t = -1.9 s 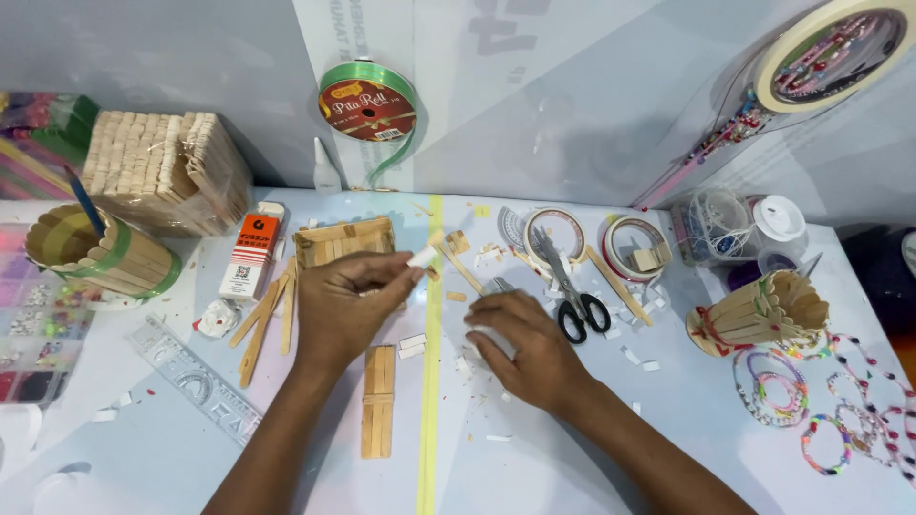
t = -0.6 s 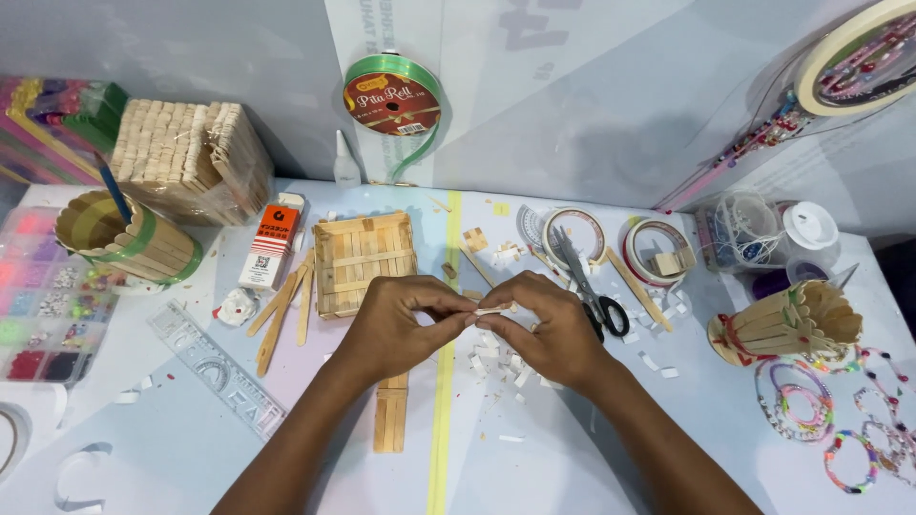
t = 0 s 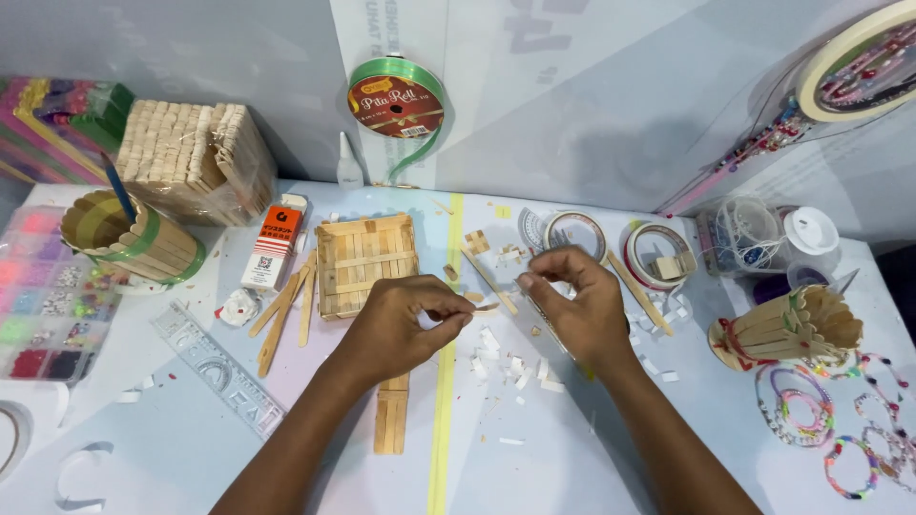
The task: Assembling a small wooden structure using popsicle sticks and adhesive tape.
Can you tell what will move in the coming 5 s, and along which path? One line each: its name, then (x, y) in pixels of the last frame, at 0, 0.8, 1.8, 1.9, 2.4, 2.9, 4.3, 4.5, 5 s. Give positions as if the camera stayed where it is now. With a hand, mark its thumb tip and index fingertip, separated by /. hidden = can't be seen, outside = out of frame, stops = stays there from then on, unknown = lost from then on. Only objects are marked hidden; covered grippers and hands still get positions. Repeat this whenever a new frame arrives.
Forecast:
small popsicle stick piece with white tape: (484, 308) (481, 309) (480, 319) (480, 319) (481, 319) (482, 318) (479, 327) (479, 327) (436, 263)
left hand: (464, 322)/(476, 312) (461, 317)/(469, 301) (467, 323)/(476, 278) (467, 324)/(477, 278) (468, 322)/(476, 277) (470, 321)/(477, 273) (465, 327)/(473, 319) (461, 325)/(470, 323) (410, 273)/(421, 268)
right hand: (526, 282)/(533, 268) (485, 313)/(476, 304) (484, 319)/(472, 313) (483, 322)/(474, 316) (485, 321)/(478, 315) (484, 319)/(476, 315) (478, 330)/(470, 324) (477, 331)/(468, 325) (552, 292)/(547, 277)

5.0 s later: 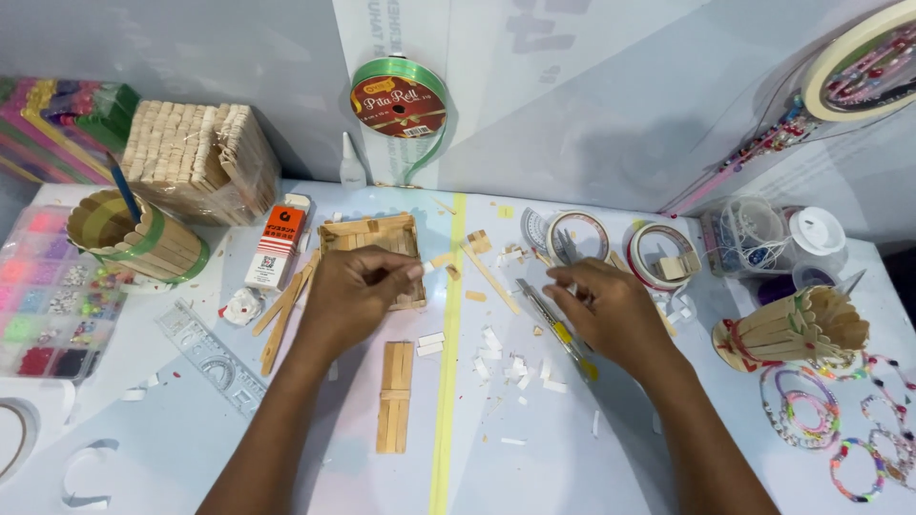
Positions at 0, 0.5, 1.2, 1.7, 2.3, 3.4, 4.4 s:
small popsicle stick piece with white tape: (438, 262) (432, 260) (448, 266) (435, 253) (426, 255) (494, 300) (496, 322)
black-handled scissors: (570, 255) (580, 274) (590, 287) (586, 281) (534, 296) (523, 292) (515, 277)
left hand: (413, 271)/(423, 267) (413, 266)/(419, 260) (426, 275)/(432, 269) (415, 268)/(419, 265) (412, 261)/(421, 263) (478, 308)/(485, 303) (484, 326)/(497, 320)
right hand: (554, 291)/(549, 276) (557, 327)/(565, 321) (594, 326)/(607, 298) (589, 318)/(586, 278) (542, 336)/(546, 308) (513, 323)/(508, 295) (504, 321)/(499, 314)

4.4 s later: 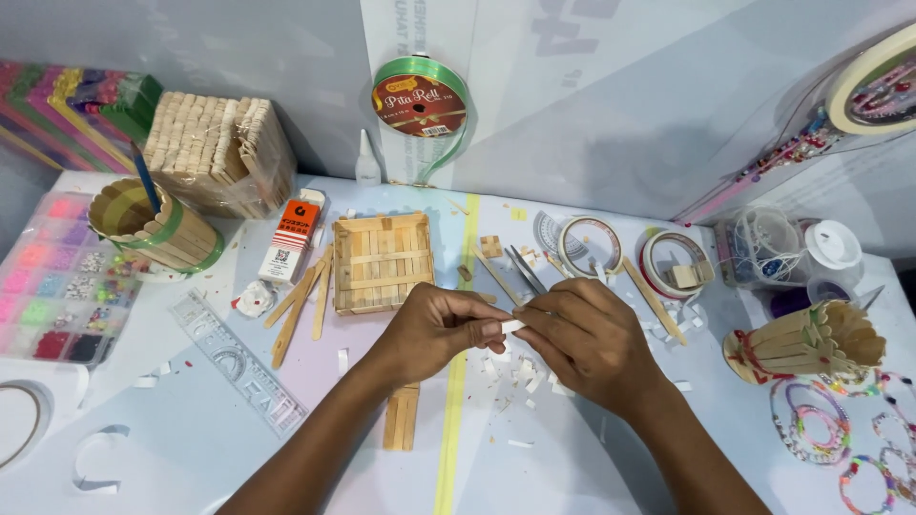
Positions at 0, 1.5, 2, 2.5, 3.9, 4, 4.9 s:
small popsicle stick piece with white tape: (511, 325) (489, 287) (481, 275) (479, 270) (495, 289) (495, 289) (492, 297)
black-handled scissors: (532, 280) (532, 280) (556, 305) (537, 307) (512, 323) (512, 323) (511, 334)
left hand: (498, 328)/(511, 323) (468, 295)/(471, 290) (461, 284)/(464, 282) (458, 280)/(461, 277) (481, 296)/(482, 294) (483, 297)/(481, 295) (485, 301)/(482, 307)
right hand: (520, 323)/(515, 317) (567, 287)/(563, 271) (566, 338)/(565, 305) (531, 356)/(523, 305) (508, 363)/(492, 330) (507, 363)/(494, 330) (505, 368)/(492, 343)

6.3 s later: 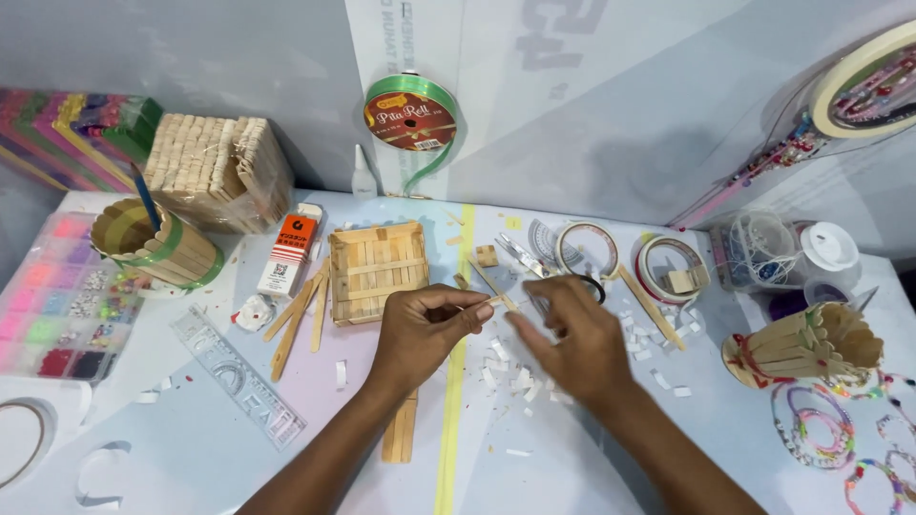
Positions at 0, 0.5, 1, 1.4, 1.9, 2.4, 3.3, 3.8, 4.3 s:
small popsicle stick piece with white tape: (497, 300) (490, 310) (488, 303) (461, 280) (463, 281) (489, 302) (487, 304) hidden hidden
thin white double-sided tape roll: (587, 252) (587, 252) (587, 252) (587, 252) (594, 238) (560, 260) (538, 296) (589, 365) (559, 344)
left hand: (489, 310)/(488, 298) (488, 315)/(488, 307) (482, 303)/(485, 298) (463, 282)/(463, 277) (460, 280)/(462, 277) (483, 304)/(485, 299) (483, 301)/(485, 296) (499, 366)/(509, 364) (481, 314)/(493, 309)
right hand: (516, 317)/(525, 292) (490, 327)/(498, 301) (496, 334)/(513, 302) (525, 298)/(521, 295) (562, 245)/(578, 249) (593, 252)/(575, 261) (559, 295)/(548, 273) (579, 304)/(572, 316) (560, 302)/(550, 303)

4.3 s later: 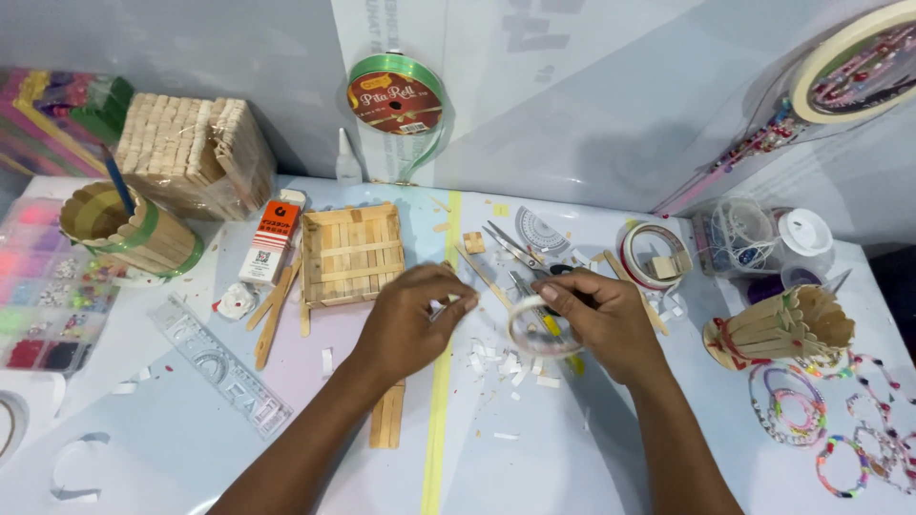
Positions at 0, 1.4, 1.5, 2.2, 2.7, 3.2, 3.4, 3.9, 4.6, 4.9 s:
thin white double-sided tape roll: (545, 326) (505, 318) (506, 319) (506, 318) (513, 305) (518, 308) (519, 309) (525, 311) stops
left hand: (468, 299)/(479, 294) (482, 306)/(486, 287) (486, 311)/(491, 287) (474, 302)/(476, 300) (474, 291)/(478, 295) (479, 296)/(484, 298) (481, 295)/(486, 297) (476, 292)/(485, 294) (483, 301)/(489, 299) (485, 303)/(490, 303)
right hand: (546, 286)/(537, 287) (502, 306)/(502, 290) (505, 305)/(503, 289) (505, 306)/(501, 292) (514, 300)/(512, 284) (500, 310)/(495, 293) (496, 312)/(493, 295) (494, 309)/(491, 294) stops

